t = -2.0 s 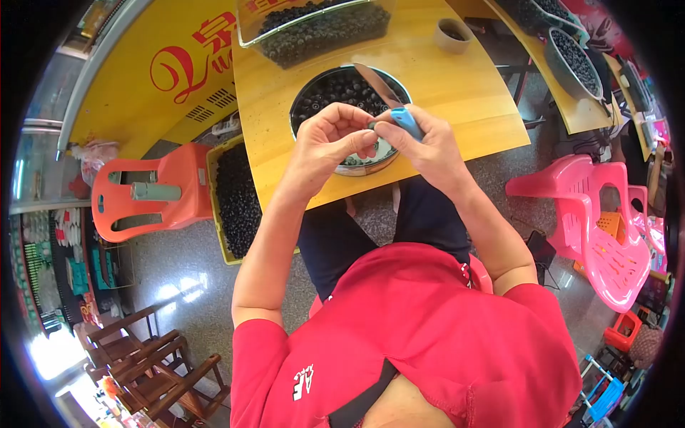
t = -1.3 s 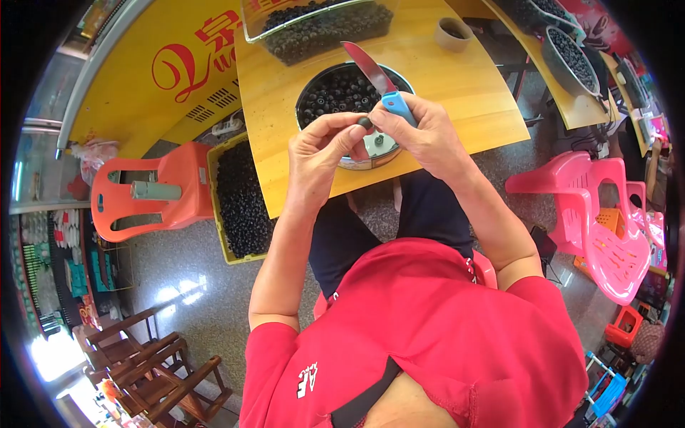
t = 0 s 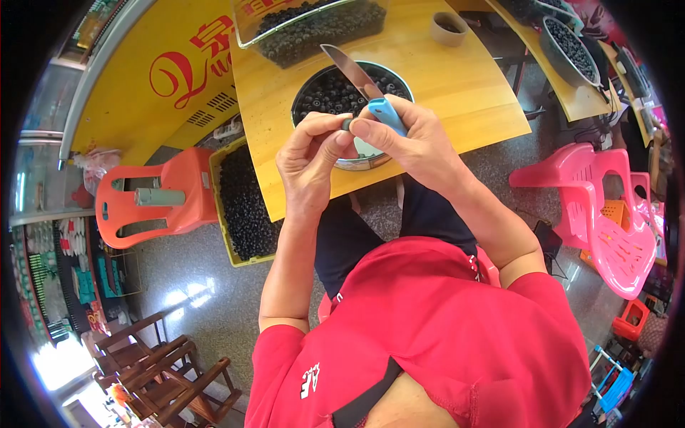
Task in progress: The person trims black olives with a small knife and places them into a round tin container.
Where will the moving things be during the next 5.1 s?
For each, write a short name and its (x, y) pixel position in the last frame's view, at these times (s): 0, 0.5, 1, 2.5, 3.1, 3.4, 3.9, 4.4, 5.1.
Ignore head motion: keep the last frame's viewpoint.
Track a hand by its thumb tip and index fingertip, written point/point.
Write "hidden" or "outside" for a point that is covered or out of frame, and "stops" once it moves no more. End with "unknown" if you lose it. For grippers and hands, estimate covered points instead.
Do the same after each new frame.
small knife with blue handle: (368, 90) (344, 120) (344, 133) (447, 80) (445, 77) (395, 83) (380, 81) (378, 87) (355, 129)
black olive: hidden hidden hidden hidden (368, 109) (368, 114) (355, 125) (358, 133) (352, 126)
left hand: (348, 136)/(347, 119) (336, 134)/(338, 121) (339, 135)/(341, 124) (347, 126)/(349, 118) (369, 117)/(361, 105) (372, 125)/(360, 108) (355, 135)/(350, 119) (357, 142)/(357, 129) (350, 136)/(351, 124)
right hand: (362, 126)/(364, 133) (363, 137)/(367, 126) (373, 139)/(373, 125) (440, 88)/(442, 92) (435, 91)/(437, 94) (382, 116)/(380, 118) (367, 118)/(366, 121) (369, 123)/(368, 130) (380, 138)/(380, 124)

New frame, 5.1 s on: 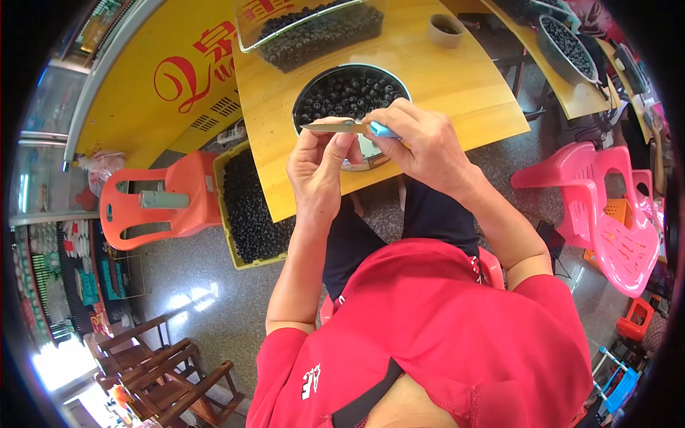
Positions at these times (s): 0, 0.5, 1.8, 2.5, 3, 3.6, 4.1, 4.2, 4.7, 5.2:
small knife with blue handle: (352, 127) (378, 95) (433, 83) (386, 94) (387, 90) (394, 81) (393, 81) (391, 83) (365, 115) (373, 98)
black olive: (349, 124) (349, 140) hidden hidden hidden hidden hidden hidden hidden hidden
black olive: hidden hidden hidden (380, 104) (370, 105) (371, 120) (366, 122) (362, 118) (362, 117) (347, 117)
left hand: (347, 134)/(348, 122) (341, 144)/(345, 133) (376, 139)/(368, 133) (361, 109)/(378, 111) (363, 115)/(369, 104) (371, 129)/(370, 118) (363, 130)/(362, 120) (359, 126)/(360, 118) (355, 122)/(357, 116) (340, 125)/(343, 115)
right hand: (377, 136)/(376, 122) (390, 110)/(393, 101) (425, 105)/(417, 114) (384, 119)/(383, 108) (381, 115)/(382, 121) (383, 115)/(379, 119) (385, 116)/(377, 114) (379, 114)/(375, 113) (386, 128)/(388, 116) (382, 117)/(389, 111)

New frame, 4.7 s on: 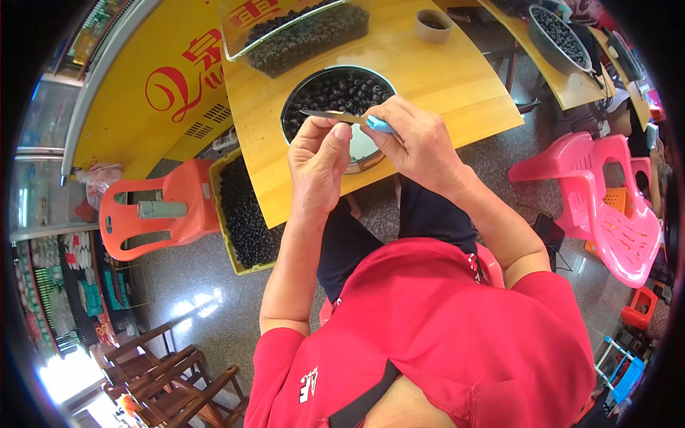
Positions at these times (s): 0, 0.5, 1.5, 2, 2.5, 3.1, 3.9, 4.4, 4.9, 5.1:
small knife with blue handle: (349, 119) (357, 101) (432, 70) (436, 79) (438, 82) (386, 86) (358, 85) (336, 123) (353, 109) (359, 96)
black olive: (346, 121) (330, 123) (244, 225) hidden hidden hidden hidden hidden hidden hidden
black olive: hidden hidden hidden hidden hidden (345, 115) (341, 126) (334, 123) (334, 136) (337, 131)
left hand: (339, 127)/(342, 121) (323, 131)/(326, 121) (230, 215)/(238, 213) (238, 163)/(240, 154) (324, 133)/(328, 123) (339, 121)/(344, 104) (340, 132)/(340, 121) (332, 132)/(333, 124) (325, 142)/(333, 132) (333, 143)/(330, 129)
right hand: (372, 131)/(373, 118) (367, 120)/(374, 113) (425, 85)/(420, 92) (429, 93)/(425, 100) (431, 97)/(426, 103) (379, 110)/(374, 112) (351, 117)/(350, 122) (362, 136)/(362, 123) (373, 118)/(374, 111) (352, 131)/(356, 131)

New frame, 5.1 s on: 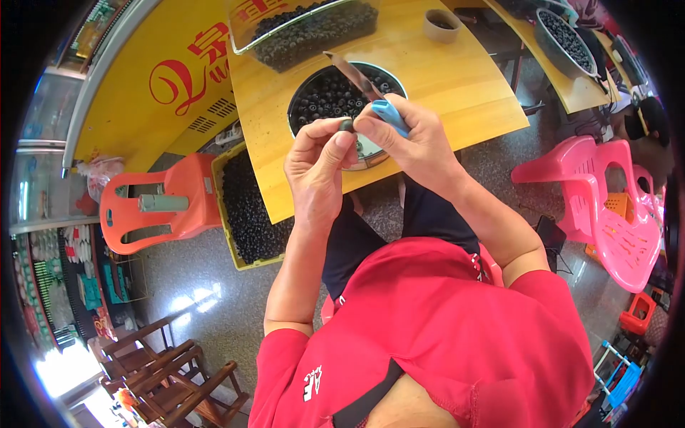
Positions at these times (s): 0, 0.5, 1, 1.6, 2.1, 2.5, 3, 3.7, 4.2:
small knife with blue handle: (370, 92) (381, 86) (427, 80) (423, 85) (393, 83) (394, 81) (393, 83) (388, 82) (349, 121)
black olive: (347, 126) (326, 121) hidden hidden hidden hidden hidden hidden hidden
black olive: hidden hidden hidden hidden (366, 107) (366, 116) (369, 125) (362, 125) (345, 118)
left hand: (343, 138)/(340, 125) (323, 129)/(329, 119) (346, 91)/(348, 98) (370, 109)/(365, 102) (369, 121)/(367, 102) (365, 125)/(364, 111) (369, 136)/(366, 125) (362, 134)/(359, 123) (339, 127)/(343, 115)
right hand: (363, 127)/(367, 128) (373, 113)/(366, 119) (416, 103)/(406, 107) (415, 106)/(407, 113) (381, 106)/(374, 112) (380, 115)/(379, 119) (384, 118)/(379, 122) (380, 118)/(373, 123) (373, 132)/(377, 120)

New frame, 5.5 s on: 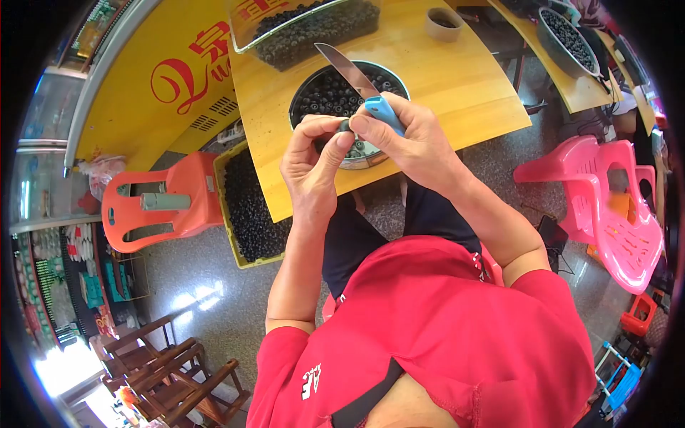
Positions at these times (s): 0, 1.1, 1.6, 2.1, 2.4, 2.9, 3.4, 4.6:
small knife with blue handle: (366, 90) (449, 75) (449, 77) (397, 85) (385, 80) (383, 82) (353, 122) (381, 87)
black olive: hidden hidden hidden (351, 103) (357, 115) (359, 123) (353, 119) (348, 120)
left hand: (349, 137)/(341, 126) (264, 150)/(263, 136) (358, 126)/(348, 122) (345, 109)/(349, 92) (354, 125)/(353, 107) (359, 134)/(356, 120) (347, 130)/(348, 118) (347, 133)/(341, 117)
right hand: (359, 123)/(364, 130) (440, 90)/(436, 98) (441, 93)/(438, 100) (388, 112)/(383, 112) (367, 116)/(364, 117) (375, 114)/(374, 124) (379, 135)/(381, 121) (377, 114)/(371, 123)

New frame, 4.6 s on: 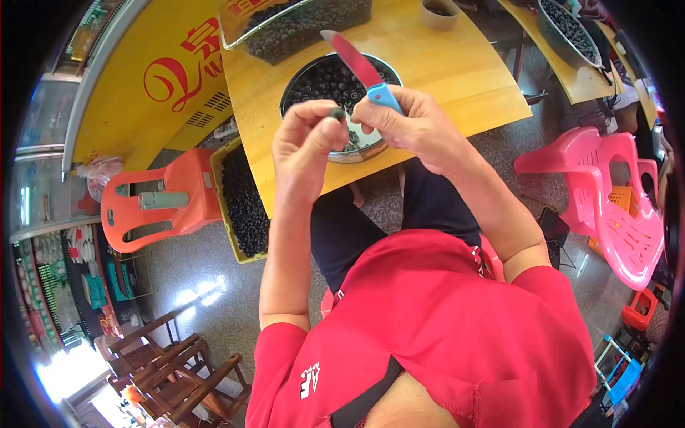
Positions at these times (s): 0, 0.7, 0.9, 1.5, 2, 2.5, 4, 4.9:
small knife with blue handle: (369, 78) (413, 70) (406, 72) (379, 68) (374, 71) (373, 69) (338, 112) (339, 114)
black olive: hidden hidden hidden (355, 103) (351, 105) (348, 111) (337, 109) (332, 113)
left hand: (336, 128)/(330, 111) (345, 121)/(346, 116) (356, 99)/(355, 93) (357, 113)/(351, 98) (352, 116)/(349, 104) (343, 120)/(346, 107) (329, 119)/(329, 105) (329, 120)/(328, 111)
right hand: (366, 107)/(361, 116) (404, 91)/(395, 103) (398, 93)/(389, 103) (367, 103)/(365, 108) (364, 103)/(362, 113) (364, 101)/(361, 110) (358, 126)/(363, 111) (367, 123)/(368, 108)

